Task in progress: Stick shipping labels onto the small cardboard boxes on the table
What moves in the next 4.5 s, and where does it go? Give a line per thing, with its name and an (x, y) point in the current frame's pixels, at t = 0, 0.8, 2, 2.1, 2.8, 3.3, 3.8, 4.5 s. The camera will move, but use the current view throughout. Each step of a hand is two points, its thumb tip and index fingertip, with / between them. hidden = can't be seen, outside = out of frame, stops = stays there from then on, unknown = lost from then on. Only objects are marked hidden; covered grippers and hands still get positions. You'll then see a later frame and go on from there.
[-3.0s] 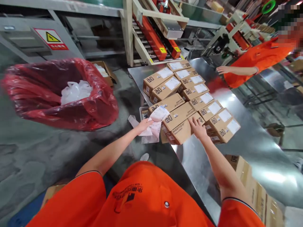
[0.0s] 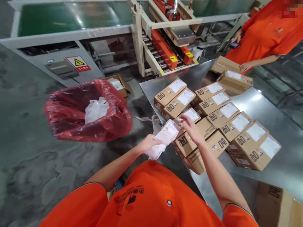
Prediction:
strip of shipping labels: (163, 138) (172, 151) (165, 145) (165, 145) (167, 148) (178, 155) (177, 169) (159, 156)
white shipping label: hidden (194, 131) (204, 126) (199, 126) (201, 126) (196, 124) stops
left hand: (162, 144)/(162, 143) (171, 160)/(172, 155) (163, 147)/(161, 148) (163, 148)/(160, 149) (165, 148)/(167, 148) (172, 156)/(180, 153) (182, 168)/(181, 162) (162, 148)/(159, 143)
right hand: (180, 123)/(177, 118) (214, 127)/(213, 129) (212, 126)/(216, 125) (205, 126)/(210, 124) (190, 130)/(193, 123) (193, 139)/(193, 139) (184, 165)/(182, 160) (227, 156)/(229, 152)

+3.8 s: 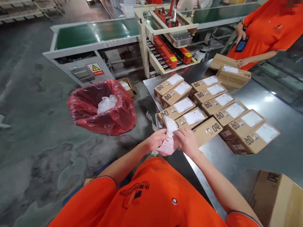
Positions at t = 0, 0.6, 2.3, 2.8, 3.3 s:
strip of shipping labels: (168, 139) (154, 131) (165, 108) (154, 96) (170, 96)
small cardboard box: (205, 132) (205, 132) (194, 120) (195, 109) (205, 106)
white shipping label: hidden (215, 134) (188, 125) (191, 114) (203, 111)
left hand: (171, 135)/(171, 134) (156, 123)/(155, 122) (165, 101)/(166, 102) (152, 81)/(152, 82) (175, 82)/(173, 83)
right hand: (174, 136)/(173, 134) (215, 131)/(218, 130) (186, 124)/(199, 127) (175, 117)/(182, 110) (182, 112)/(185, 105)

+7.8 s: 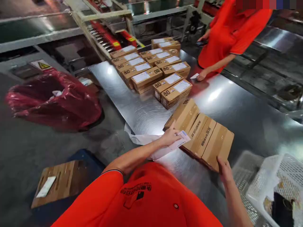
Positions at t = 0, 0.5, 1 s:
strip of shipping labels: (168, 144) (169, 149) (170, 154)
right hand: (215, 157)/(217, 156) (213, 157)/(215, 158) (214, 156)/(211, 155)

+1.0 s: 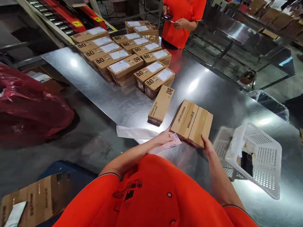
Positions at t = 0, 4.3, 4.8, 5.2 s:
strip of shipping labels: (163, 141) (166, 136) (152, 124) (154, 119)
small cardboard box: (161, 105) (156, 106) (168, 113) (161, 90)
small cardboard box: (185, 119) (166, 114) (183, 110) (175, 97)
small cardboard box: (201, 127) (211, 121) (211, 121) (207, 135)
left hand: (172, 139)/(174, 139) (166, 131)/(167, 132) (166, 102)/(165, 102) (160, 108)/(157, 109)
right hand: (201, 135)/(199, 135) (157, 95)/(162, 97) (181, 111)/(180, 111) (202, 109)/(212, 107)

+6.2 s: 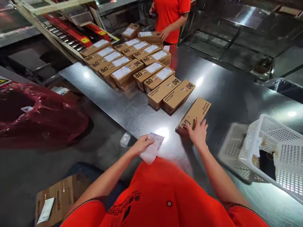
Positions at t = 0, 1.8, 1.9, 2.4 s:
strip of shipping labels: (151, 148) (150, 135) (149, 136) (134, 115)
small cardboard box: (194, 116) (187, 103) stops
left hand: (156, 140)/(156, 140) (153, 128)/(149, 131) (153, 127)/(148, 131) (132, 120)/(133, 121)
right hand: (185, 123)/(196, 117) (162, 125)/(160, 124) (158, 125)/(159, 126) (173, 81)/(175, 85)

